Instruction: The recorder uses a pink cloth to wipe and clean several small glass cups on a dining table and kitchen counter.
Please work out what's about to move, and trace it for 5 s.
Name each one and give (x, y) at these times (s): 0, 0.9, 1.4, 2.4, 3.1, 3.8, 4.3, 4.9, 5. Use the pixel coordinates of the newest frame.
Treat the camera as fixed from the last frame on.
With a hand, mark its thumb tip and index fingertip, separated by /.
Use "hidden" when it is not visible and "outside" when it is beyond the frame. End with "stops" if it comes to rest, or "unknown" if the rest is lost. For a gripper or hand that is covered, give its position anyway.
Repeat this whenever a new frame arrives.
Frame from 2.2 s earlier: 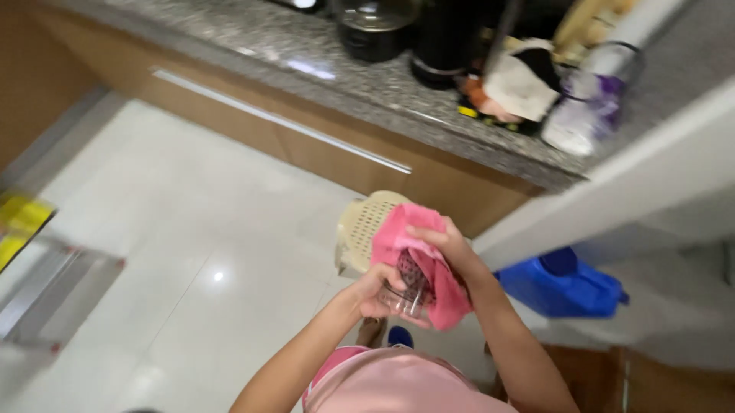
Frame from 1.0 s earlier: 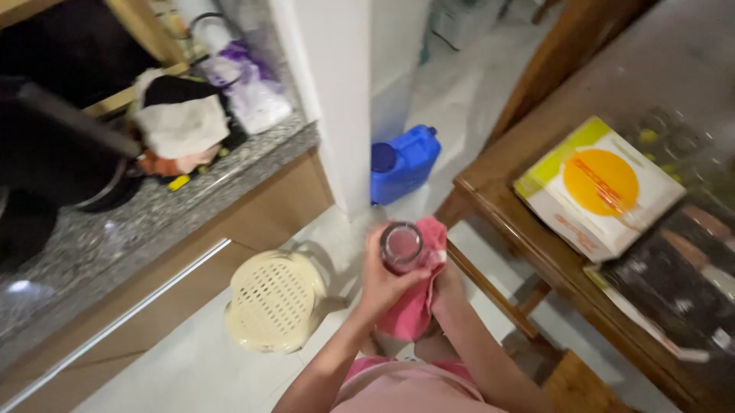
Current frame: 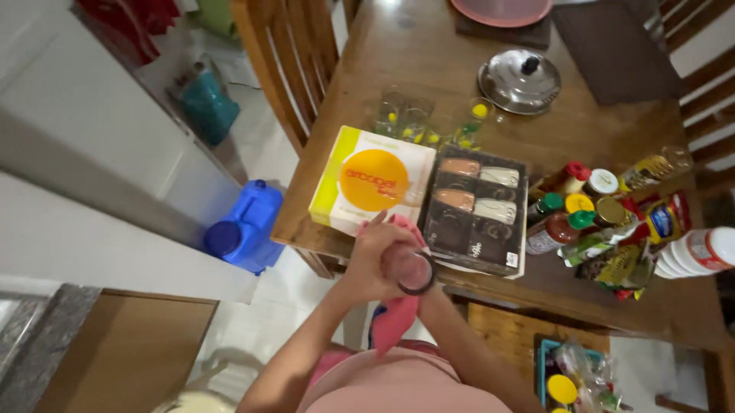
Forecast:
pink cloth: (397, 301) (422, 214) (418, 197) (478, 155) (473, 142) (468, 144) (468, 142) (464, 142) (462, 143)
clear glass with dark dots: (408, 267) (409, 173) (447, 122) (466, 94) (458, 112) (459, 116) stops
clear glass with dark dots: (418, 112) (418, 112) (418, 112) (418, 112) (418, 112) (418, 112) (432, 108) (434, 116) (436, 103)
left hand: (409, 286)/(411, 245) (397, 184)/(413, 154) (440, 141)/(460, 100) (463, 109)/(478, 84) (457, 122)/(466, 103) (459, 135)/(466, 108) (442, 120)/(441, 103) (442, 108)/(441, 108) (443, 98)/(442, 92)
right hand: (412, 239)/(394, 229) (431, 163)/(422, 165) (478, 164)/(458, 156) (501, 120)/(494, 124) (495, 107)/(486, 113) (488, 110)/(481, 115) (489, 107)/(481, 112) stops

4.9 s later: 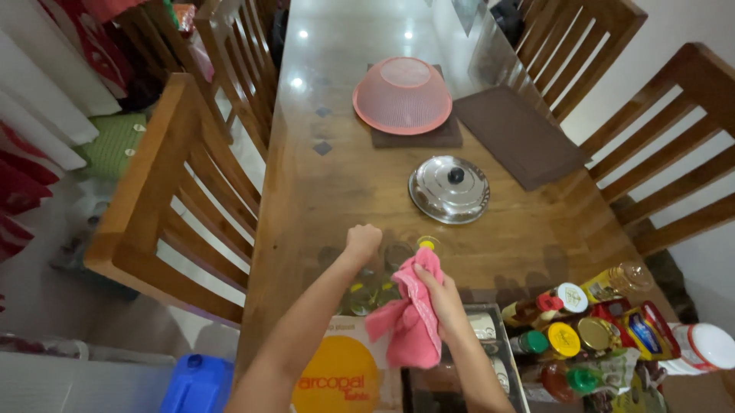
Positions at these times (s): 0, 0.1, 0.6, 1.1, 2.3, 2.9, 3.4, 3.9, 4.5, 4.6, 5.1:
pink cloth: (411, 314) (409, 321) (370, 297) (342, 399) outside outside outside outside outside outside outside
clear glass with dark dots: (366, 255) (364, 251) (351, 316) outside outside outside outside outside outside outside outside
left hand: (372, 241)/(371, 240) (370, 241)/(366, 234) (326, 313)/(344, 303) outside/(346, 406) outside outside outside outside outside outside outside
right hand: (419, 267)/(412, 269) (419, 274)/(411, 274) (361, 315)/(354, 305) (339, 391)/(362, 342) outside outside outside outside outside outside outside

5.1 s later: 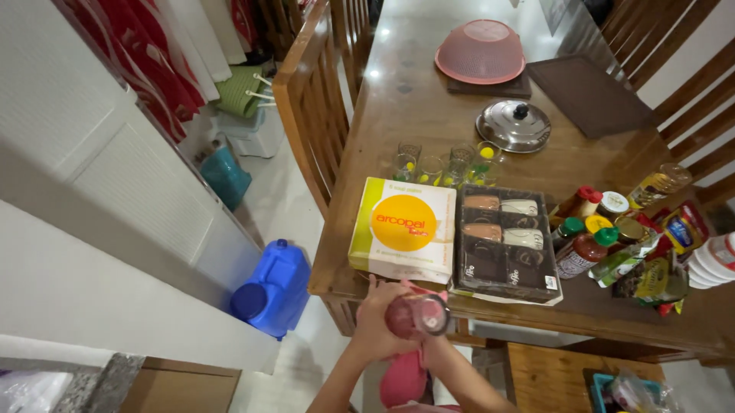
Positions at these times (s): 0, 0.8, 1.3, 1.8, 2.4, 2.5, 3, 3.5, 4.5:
pink cloth: (407, 356) (382, 309) (347, 294) (306, 304) (231, 391) (230, 397) outside outside (272, 355)
clear glass with dark dots: (418, 315) (361, 317) (283, 304) (226, 360) outside outside outside outside (210, 373)
left hand: (420, 338)/(411, 295) (377, 329)/(353, 301) (294, 321)/(296, 298) (227, 380)/(245, 351) outside outside outside outside (234, 351)/(242, 340)
right hand: (400, 320)/(399, 296) (358, 281)/(357, 284) (371, 274)/(355, 245) (332, 245)/(313, 250) (261, 314)/(253, 314) (255, 318)/(245, 319) outside outside (291, 357)/(278, 338)

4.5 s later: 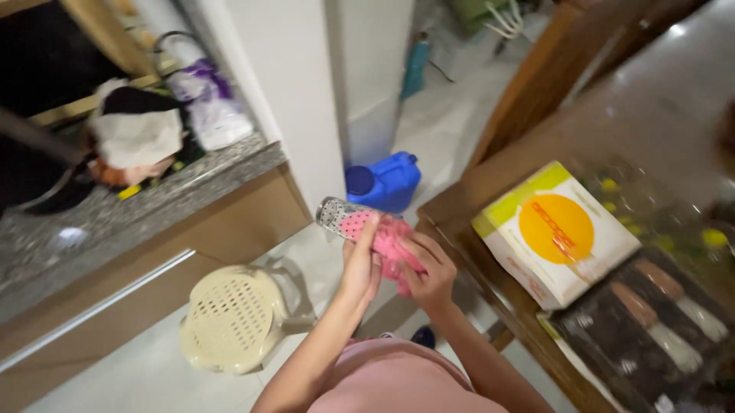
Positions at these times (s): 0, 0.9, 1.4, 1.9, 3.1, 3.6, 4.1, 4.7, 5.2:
pink cloth: (393, 247) (436, 290) (457, 282) (478, 300) (465, 321) (457, 299) (491, 314) (526, 310) (502, 315)
clear glass with dark dots: (348, 220) (440, 233) (476, 232) (473, 237) (479, 250) (481, 250) (472, 246) (498, 293) (502, 277)
left hand: (374, 220)/(382, 218) (465, 251)/(460, 245) (497, 269)/(486, 237) (476, 242)/(484, 211) (486, 271)/(492, 225) (489, 270)/(497, 247) (494, 265)/(488, 238) (528, 325)/(515, 273) (517, 319)/(524, 277)
right hand: (403, 260)/(407, 240) (446, 283)/(447, 281) (472, 287)/(464, 274) (479, 276)/(471, 270) (468, 300)/(486, 294) (473, 292)/(477, 281) (519, 318)/(511, 302) (545, 321)/(517, 304) (568, 321)/(536, 274)

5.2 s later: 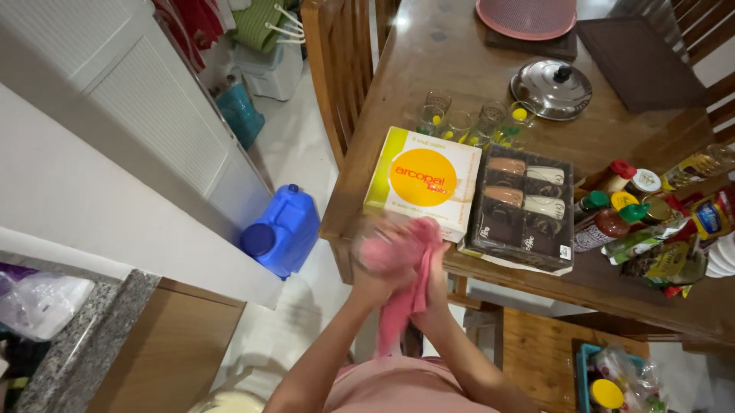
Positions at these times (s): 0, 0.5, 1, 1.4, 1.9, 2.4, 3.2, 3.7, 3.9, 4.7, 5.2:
pink cloth: (409, 275) (423, 252) (415, 300) (427, 319) (426, 251) (406, 306) (275, 277) (279, 311) (282, 309) (347, 325) (467, 273)
clear glass with dark dots: (385, 249) (401, 257) (416, 285) (415, 294) (342, 238) (359, 299) (257, 269) (245, 363) (234, 378) (285, 315) (457, 230)
left hand: (414, 273)/(400, 236) (436, 283)/(405, 235) (421, 311)/(419, 255) (412, 320)/(413, 269) (371, 276)/(370, 264) (356, 306)/(359, 276) (316, 297)/(283, 283) (293, 346)/(264, 333) (287, 359)/(265, 338) (297, 332)/(300, 278) (437, 275)/(443, 227)
right hand: (450, 245)/(411, 225) (445, 247)/(418, 236) (416, 252)/(399, 253) (409, 250)/(397, 237) (431, 257)/(449, 241) (360, 266)/(372, 269) (293, 256)/(282, 238) (234, 296)/(243, 300) (227, 291)/(247, 299) (332, 323)/(308, 303) (477, 253)/(475, 256)

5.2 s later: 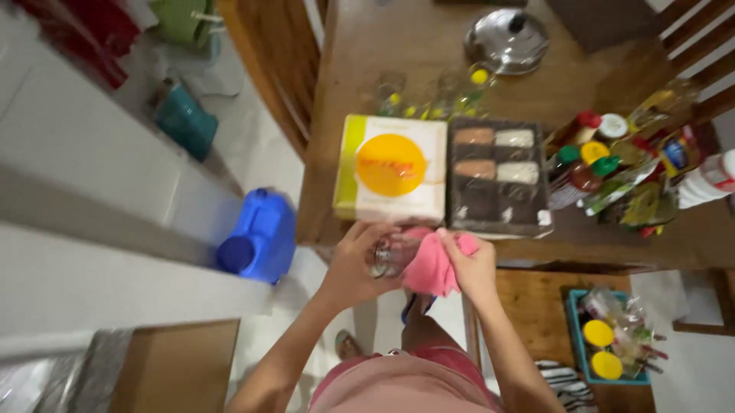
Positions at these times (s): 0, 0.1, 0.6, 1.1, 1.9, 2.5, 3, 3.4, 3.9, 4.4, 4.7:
pink cloth: (436, 262) (462, 235) (470, 178) (448, 134) (439, 116) (438, 121) (423, 116) (423, 108) (438, 56) (435, 142) (473, 196)
clear glass with dark dots: (392, 255) (421, 218) (427, 55) (417, 47) (410, 91) stops
clear glass with dark dots: (392, 85) (392, 85) (392, 85) (392, 85) (392, 85) (392, 85) (382, 90) (381, 83) (392, 60) (426, 185) (459, 215)
left hand: (399, 281)/(395, 231) (424, 239)/(420, 191) (435, 74)/(419, 22) (421, 65)/(423, 27) (416, 101)/(416, 76) (420, 100)/(417, 77) (397, 96)/(386, 81) (393, 90)/(383, 80) (360, 81)/(377, 84) (425, 208)/(438, 182) (465, 235)/(475, 205)
right hand: (442, 240)/(442, 242) (472, 210)/(475, 200) (474, 136)/(469, 133) (453, 96)/(447, 99) (445, 77)/(441, 83) (445, 81)/(440, 87) (429, 77)/(424, 83) (430, 72)/(423, 79) (484, 61)/(452, 58) (453, 146)/(458, 136) (507, 224)/(490, 225)

